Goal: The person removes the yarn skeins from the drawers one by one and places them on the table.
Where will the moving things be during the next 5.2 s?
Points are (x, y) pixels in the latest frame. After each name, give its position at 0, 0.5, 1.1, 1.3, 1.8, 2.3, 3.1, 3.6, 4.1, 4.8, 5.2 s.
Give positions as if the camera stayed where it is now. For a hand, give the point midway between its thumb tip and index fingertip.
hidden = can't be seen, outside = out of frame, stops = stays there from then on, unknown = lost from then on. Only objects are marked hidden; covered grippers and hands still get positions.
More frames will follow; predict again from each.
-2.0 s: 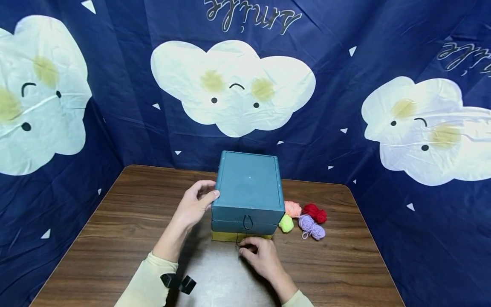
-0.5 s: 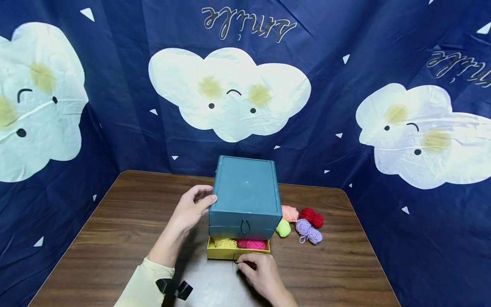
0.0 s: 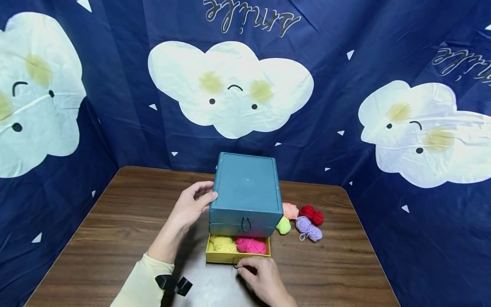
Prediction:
hot pink yarn skein: (251, 246) (251, 246) (251, 246) (251, 246) (251, 246) (251, 246) (251, 246) (252, 264) (250, 263) (249, 259) (253, 254)
right hand: (231, 271) (229, 283) (228, 293) (229, 293) (232, 290) (242, 271) (239, 260) (237, 261) (237, 262) (237, 254) (242, 249)

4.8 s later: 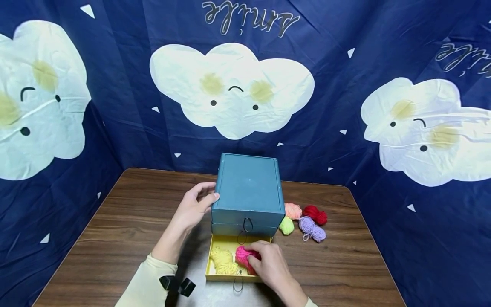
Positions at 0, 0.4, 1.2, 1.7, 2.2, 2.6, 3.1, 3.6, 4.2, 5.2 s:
hot pink yarn skein: (249, 258) (251, 253) (275, 247) (286, 245) (288, 247) stops
right hand: (240, 254) (244, 249) (268, 244) (279, 243) (281, 243) (280, 242) (278, 240) (280, 239) (269, 241) (243, 255)

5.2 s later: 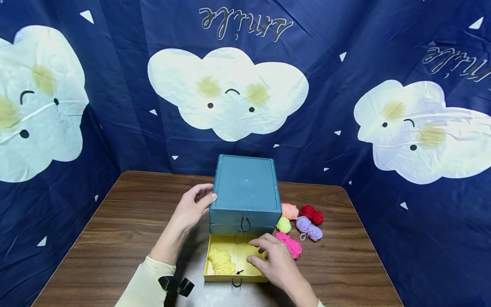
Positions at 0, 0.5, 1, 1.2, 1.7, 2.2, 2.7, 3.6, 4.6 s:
pale yellow yarn skein: (222, 263) (222, 263) (222, 263) (222, 263) (222, 263) (222, 263) (222, 261) (229, 257) (244, 255)
right hand: (241, 254) (231, 257) (226, 259) (223, 259) (217, 262) (214, 263) (219, 263) (228, 262) (245, 261)

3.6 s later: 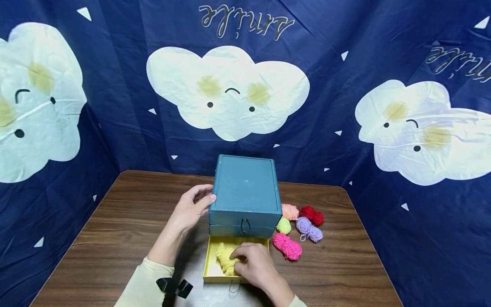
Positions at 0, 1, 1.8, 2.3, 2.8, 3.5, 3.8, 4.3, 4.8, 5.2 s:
pale yellow yarn skein: (229, 259) (244, 257) (267, 249) (280, 248) (295, 246) (311, 247) (313, 249) stops
right hand: (228, 264) (245, 263) (270, 255) (283, 253) (296, 252) (312, 253) (314, 253) (315, 255) (316, 251) (314, 250)

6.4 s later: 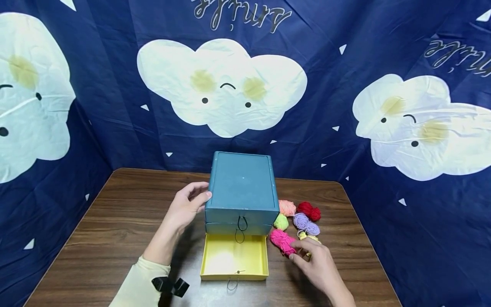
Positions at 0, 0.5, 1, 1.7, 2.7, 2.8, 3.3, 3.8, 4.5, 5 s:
right hand: (285, 254) (274, 262) (266, 269) (256, 277) (244, 286) (243, 287) (237, 295) (232, 297) (228, 296) (228, 291)

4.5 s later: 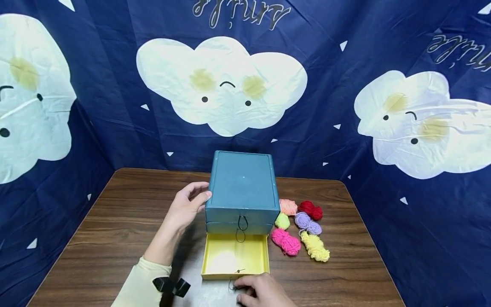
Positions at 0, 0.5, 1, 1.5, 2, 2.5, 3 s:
yellow plastic drawer: (236, 256) (236, 255) (237, 253) (237, 250) (236, 246) (237, 242) (238, 239)
right hand: (228, 296) (229, 290) (229, 280) (229, 272) (230, 263) (231, 254) (230, 247)

